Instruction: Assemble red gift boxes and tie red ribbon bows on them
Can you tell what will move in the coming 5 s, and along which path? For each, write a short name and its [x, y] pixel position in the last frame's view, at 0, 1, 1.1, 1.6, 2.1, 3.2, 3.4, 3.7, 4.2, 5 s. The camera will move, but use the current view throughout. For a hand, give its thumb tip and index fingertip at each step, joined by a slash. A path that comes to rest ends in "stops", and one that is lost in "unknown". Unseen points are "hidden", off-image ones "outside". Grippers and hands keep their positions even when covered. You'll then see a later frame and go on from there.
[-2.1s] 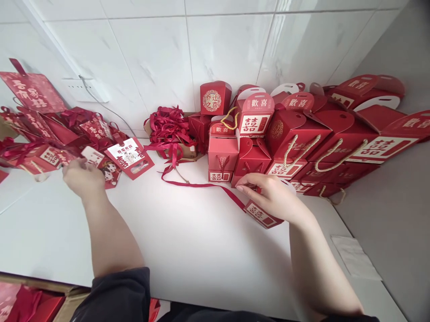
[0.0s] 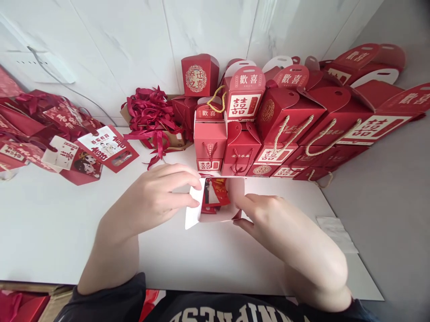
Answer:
red double-happiness gift box with rounded flaps: [216, 200] [205, 193] [206, 193] [203, 192] [203, 195] [203, 200] [206, 202] [208, 200] [207, 197] [206, 196]
red satin ribbon: hidden hidden hidden hidden [208, 174] [336, 250] hidden [295, 295] [246, 259] [240, 260]
left hand: [188, 193]/[196, 209] [185, 188]/[197, 187] [189, 186]/[199, 180] [201, 188]/[207, 152] [187, 179]/[192, 182] [185, 172]/[189, 173] [201, 179]/[203, 178] [212, 206]/[215, 192] [204, 192]/[209, 197] [197, 170]/[194, 176]
right hand: [245, 216]/[242, 220] [221, 203]/[220, 207] [220, 200]/[220, 205] [215, 198]/[206, 190] [220, 184]/[220, 182] unknown

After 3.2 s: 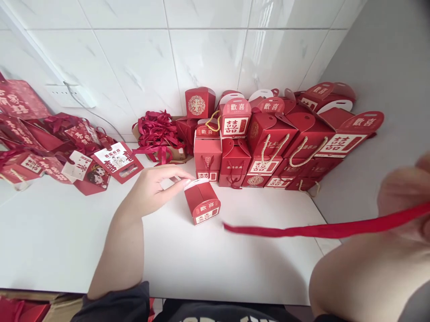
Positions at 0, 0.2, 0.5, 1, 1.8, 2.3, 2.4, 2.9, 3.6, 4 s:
red satin ribbon: [288, 224] [326, 244] [261, 259] [235, 247] [232, 253] [235, 252] [235, 251] [231, 247] stops
left hand: [188, 179]/[191, 180] [201, 185]/[203, 185] [210, 210]/[213, 199] [204, 198]/[208, 203] [198, 179]/[196, 185] [201, 180]/[201, 185] [202, 180]/[203, 185] [196, 185]/[198, 177] stops

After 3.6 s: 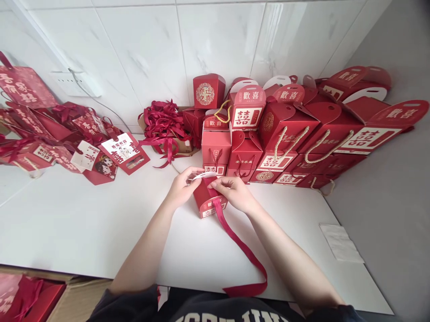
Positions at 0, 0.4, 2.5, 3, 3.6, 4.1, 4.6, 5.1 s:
right hand: [212, 183]/[210, 189] [212, 182]/[210, 189] [212, 182]/[209, 188] [212, 182]/[209, 188] [212, 181]/[206, 187] [214, 184]/[205, 180] [216, 186]/[210, 191] [216, 180]/[208, 183]

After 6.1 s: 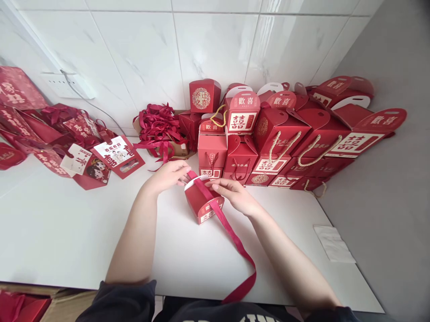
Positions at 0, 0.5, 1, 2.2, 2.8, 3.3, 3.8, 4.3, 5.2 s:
red double-happiness gift box with rounded flaps: [204, 199] [204, 199] [202, 200] [202, 207] [202, 207] [202, 207] [207, 204] [213, 207] [217, 213]
red satin ribbon: [232, 234] [208, 196] [204, 190] [200, 178] [211, 173] [218, 176] [218, 166] [229, 171] [231, 178]
left hand: [193, 168]/[190, 174] [162, 147]/[159, 155] [151, 154]/[147, 151] [199, 161]/[194, 160] [207, 164]/[206, 162] [218, 170]/[213, 177] [202, 178]/[214, 172] [204, 189]/[211, 177] [213, 206]/[224, 197]
right hand: [213, 185]/[207, 187] [223, 211]/[218, 215] [242, 197]/[240, 194] [209, 181]/[203, 180] [214, 173]/[208, 186] [221, 167]/[222, 177] [230, 154]/[233, 167] [247, 153]/[245, 163] [242, 161]/[245, 174]

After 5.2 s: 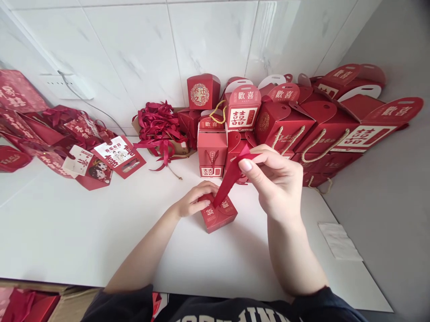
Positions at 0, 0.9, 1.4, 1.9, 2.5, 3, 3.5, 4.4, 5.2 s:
red double-happiness gift box with rounded flaps: [218, 212] [219, 211] [220, 212] [219, 211] [219, 213] [219, 212] [218, 203] [219, 213] [217, 213]
red satin ribbon: [229, 178] [221, 175] [222, 176] [221, 169] [216, 192] [226, 191] [225, 208] [203, 210] [209, 207]
left hand: [214, 205]/[224, 195] [219, 213]/[225, 196] [218, 212]/[222, 205] [220, 209]/[223, 206] [220, 209]/[220, 207] [221, 209]/[221, 209] [221, 198]/[213, 210] [220, 207]/[205, 205] [220, 209]/[211, 212]
right hand: [241, 160]/[244, 174] [225, 149]/[232, 161] [224, 151]/[233, 162] [230, 142]/[226, 147] [220, 197]/[216, 192] [238, 187]/[238, 188] [207, 221]/[205, 226] [213, 185]/[213, 188] [220, 191]/[216, 200]

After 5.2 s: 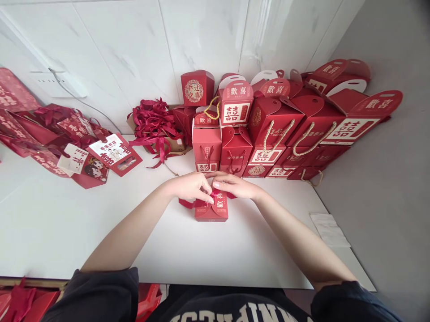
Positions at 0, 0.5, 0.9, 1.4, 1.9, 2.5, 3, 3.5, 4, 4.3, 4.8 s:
red satin ribbon: [204, 200] [209, 204] [212, 205] [221, 210] [217, 212] [212, 207] [218, 197] [225, 198] [222, 200] [220, 199] [228, 199]
left hand: [215, 203]/[206, 206] [209, 198]/[214, 202] [209, 205]/[212, 204] [206, 198]/[207, 201] [207, 199]/[208, 203] [207, 200]/[209, 204] [207, 200]/[210, 204] [207, 202]/[213, 204] stops
right hand: [214, 185]/[210, 194] [219, 207]/[220, 209] [219, 219]/[213, 216] [216, 193]/[209, 195] [218, 199]/[213, 198] [222, 198]/[214, 190] [233, 186]/[229, 187] [227, 184]/[225, 194] [220, 192]/[211, 195] [218, 201]/[222, 201] [222, 187]/[223, 191]

